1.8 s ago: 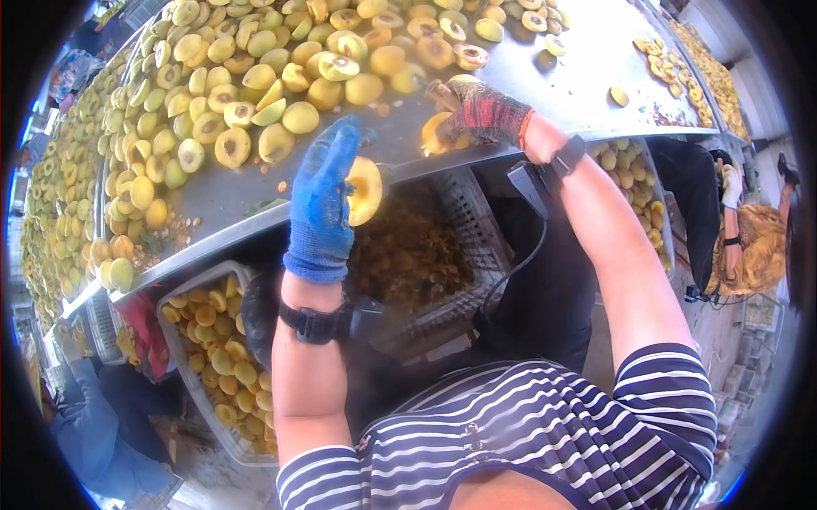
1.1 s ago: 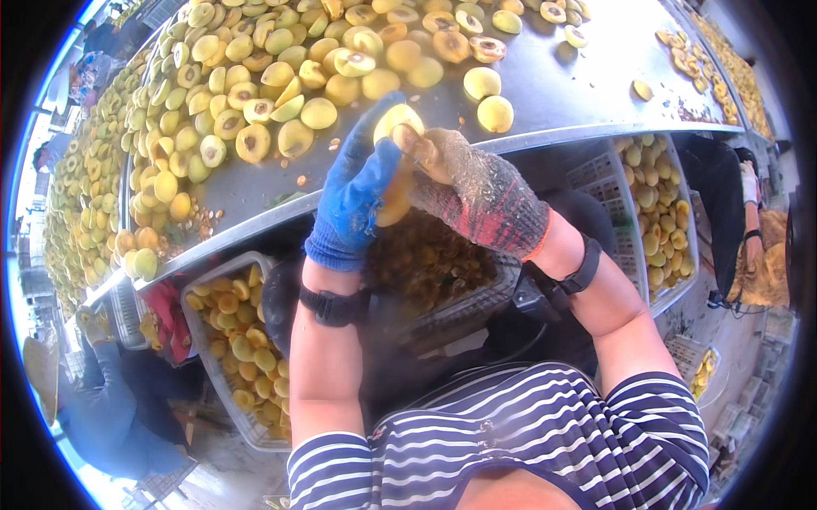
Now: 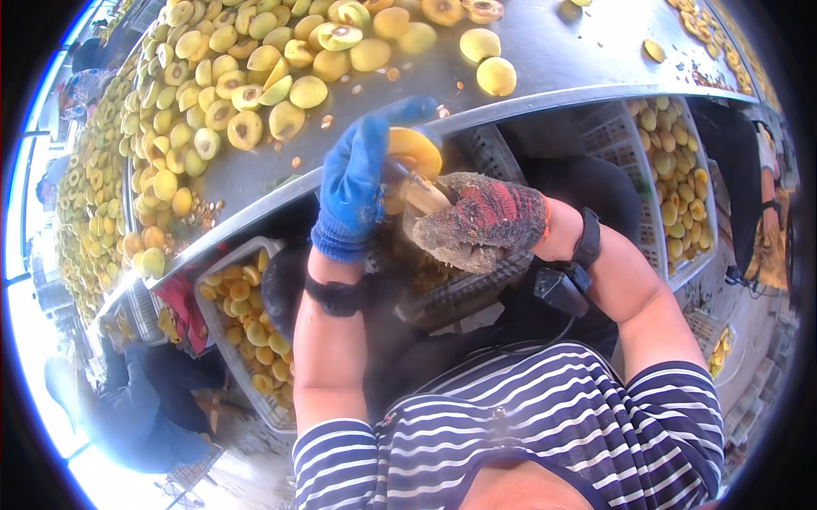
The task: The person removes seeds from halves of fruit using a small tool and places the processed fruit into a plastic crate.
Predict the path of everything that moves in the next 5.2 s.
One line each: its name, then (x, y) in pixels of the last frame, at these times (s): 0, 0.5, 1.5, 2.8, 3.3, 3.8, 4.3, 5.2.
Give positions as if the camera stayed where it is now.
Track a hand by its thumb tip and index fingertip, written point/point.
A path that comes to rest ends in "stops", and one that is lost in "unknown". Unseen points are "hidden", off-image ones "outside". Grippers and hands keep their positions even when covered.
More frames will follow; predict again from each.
wooden-handled pitting tool: (419, 191) (478, 214) (425, 77) (403, 184) (440, 226) (462, 19) (389, 92) (398, 111)
yellow peach half: (412, 153) (391, 155) hidden hidden hidden hidden hidden hidden
yellow peach half: (497, 76) (497, 76) (384, 114) (387, 147) (352, 142) (379, 164) (405, 162) hidden
yellow peach half: (480, 45) (480, 45) (480, 45) (480, 45) (480, 45) (448, 76) (358, 116) (344, 135)
left hand: (378, 122)/(409, 111) (335, 121)/(371, 103) (373, 120)/(364, 79) (336, 96)/(399, 114) (297, 111)/(367, 101) (380, 140)/(364, 98) (367, 112)/(368, 81) (329, 121)/(337, 90)
right hand: (432, 223)/(407, 218) (499, 225)/(499, 209) (402, 122)/(402, 79) (402, 233)/(389, 218) (465, 235)/(454, 230) (461, 42)/(466, 42) (394, 117)/(380, 80) (381, 150)/(392, 115)

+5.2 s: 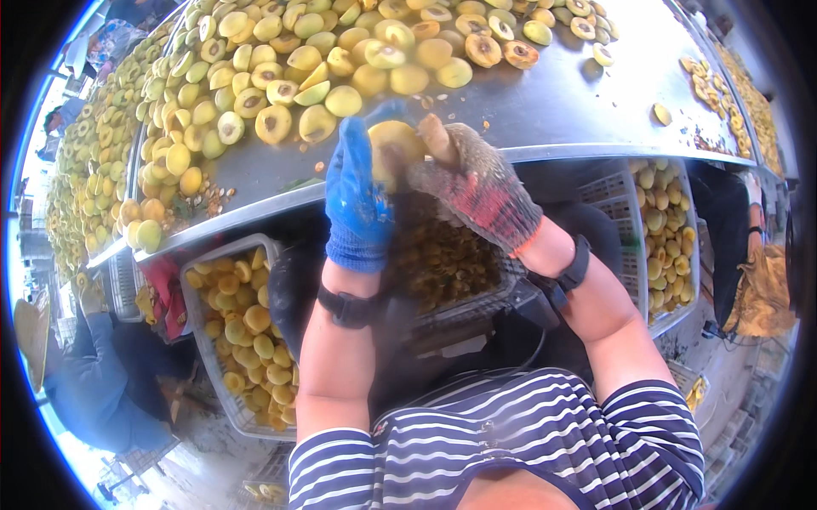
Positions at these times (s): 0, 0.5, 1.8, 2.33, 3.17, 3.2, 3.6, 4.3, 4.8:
wooden-handled pitting tool: (435, 138) (416, 177) (432, 222) (433, 227) (477, 188) (477, 170) (331, 101) (391, 155) (398, 181)
yellow peach half: (394, 148) (387, 157) (443, 198) (428, 201) (224, 325) (215, 330) hidden hidden hidden
yellow peach half: (343, 101) (343, 101) (343, 101) (343, 101) (343, 101) (343, 101) (341, 117) (338, 150) (377, 151)
left hand: (375, 132)/(383, 105) (406, 148)/(379, 107) (423, 147)/(457, 154) (435, 164)/(445, 166) (211, 278)/(214, 255) (204, 277)/(200, 256) (302, 136)/(306, 122) (294, 120)/(331, 102) (338, 107)/(391, 114)
right hand: (414, 170)/(427, 140) (408, 212)/(423, 176) (446, 246)/(418, 250) (428, 256)/(412, 252) (478, 235)/(471, 207) (471, 217)/(465, 189) (334, 117)/(335, 101) (387, 185)/(388, 149) (399, 204)/(383, 173)

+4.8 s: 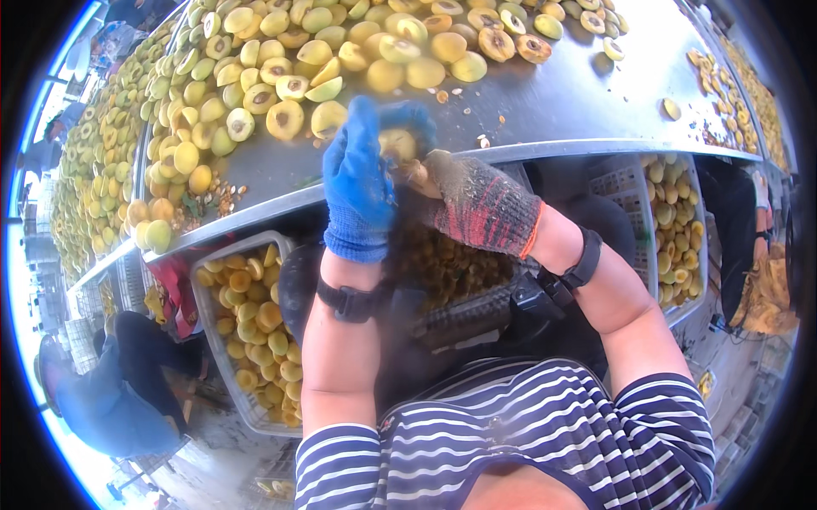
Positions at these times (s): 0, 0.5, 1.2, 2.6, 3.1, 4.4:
wooden-handled pitting tool: (419, 176) (437, 198) (416, 209) (435, 155) (437, 202) hidden
yellow peach half: (397, 145) (412, 162) (251, 203) (403, 204) (390, 232) hidden
yellow peach half: hidden hidden hidden (413, 134) (423, 171) hidden
left hand: (359, 102)/(411, 108) (359, 113)/(418, 119) (233, 182)/(226, 155) (389, 126)/(405, 109) (395, 142)/(435, 138) (271, 140)/(267, 130)
right hand: (420, 199)/(403, 168) (466, 204)/(435, 201) (426, 209)/(413, 198) (436, 193)/(434, 155) (428, 242)/(416, 226) (316, 135)/(324, 119)

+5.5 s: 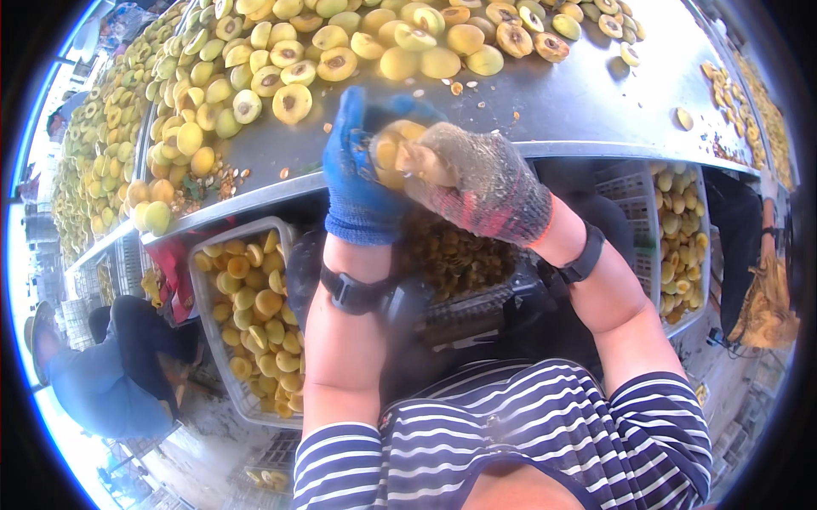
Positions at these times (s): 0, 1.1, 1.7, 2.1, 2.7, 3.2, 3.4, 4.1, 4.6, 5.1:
wooden-handled pitting tool: (419, 161) (412, 191) (424, 194) (428, 209) (485, 240) (422, 24) (429, 29) (396, 86) (461, 108) (467, 154)
yellow peach half: (397, 152) (386, 174) (401, 155) (426, 174) (371, 189) (369, 169) (371, 158) (400, 164) (425, 174) (421, 204)
yellow peach half: hidden hidden hidden hidden hidden (406, 43) (384, 81) (368, 92) (421, 147) (437, 170)
yellow peach half: hidden hidden hidden hidden hidden hidden hidden hidden (406, 88) (435, 127)
left hand: (344, 100)/(396, 100) (348, 101)/(393, 126) (374, 103)/(420, 120) (414, 110)/(447, 146) (319, 124)/(389, 136) (360, 137)/(367, 105) (344, 135)/(345, 107) (384, 112)/(370, 77) (411, 98)/(413, 69) (425, 135)/(443, 111)
right hand: (410, 187)/(413, 154) (416, 212)/(419, 201) (428, 222)/(408, 214) (420, 261)/(410, 246) (509, 254)/(491, 234) (422, 47)/(414, 24) (422, 58)/(425, 33) (381, 145)/(374, 80) (442, 155)/(449, 108) (474, 178)/(477, 152)

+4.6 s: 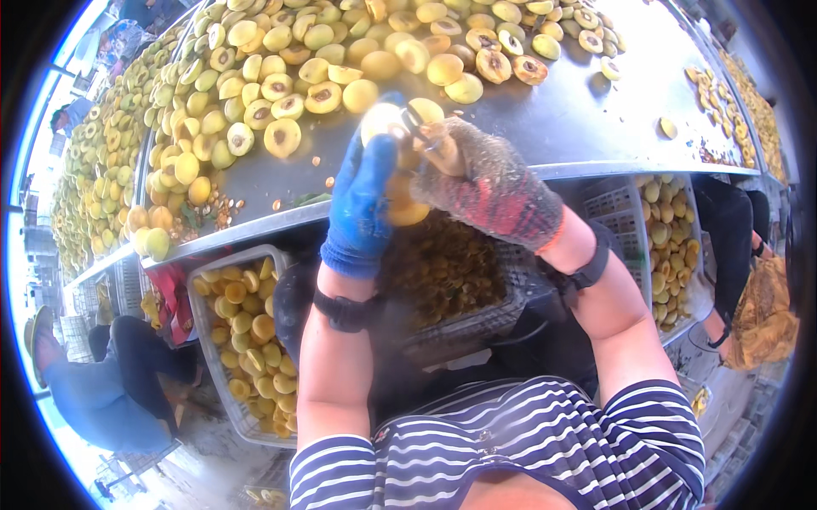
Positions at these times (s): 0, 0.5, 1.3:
wooden-handled pitting tool: (435, 143) (445, 184) (460, 192)
yellow peach half: (406, 205) (404, 233) (417, 237)
yellow peach half: (401, 180) (415, 201) hidden
yellow peach half: (384, 125) (412, 161) (423, 158)
left hand: (388, 135)/(392, 104) (401, 171)/(422, 144) (433, 175)/(417, 133)
right hand: (418, 188)/(424, 143) (452, 207)/(454, 182) (433, 229)/(426, 215)

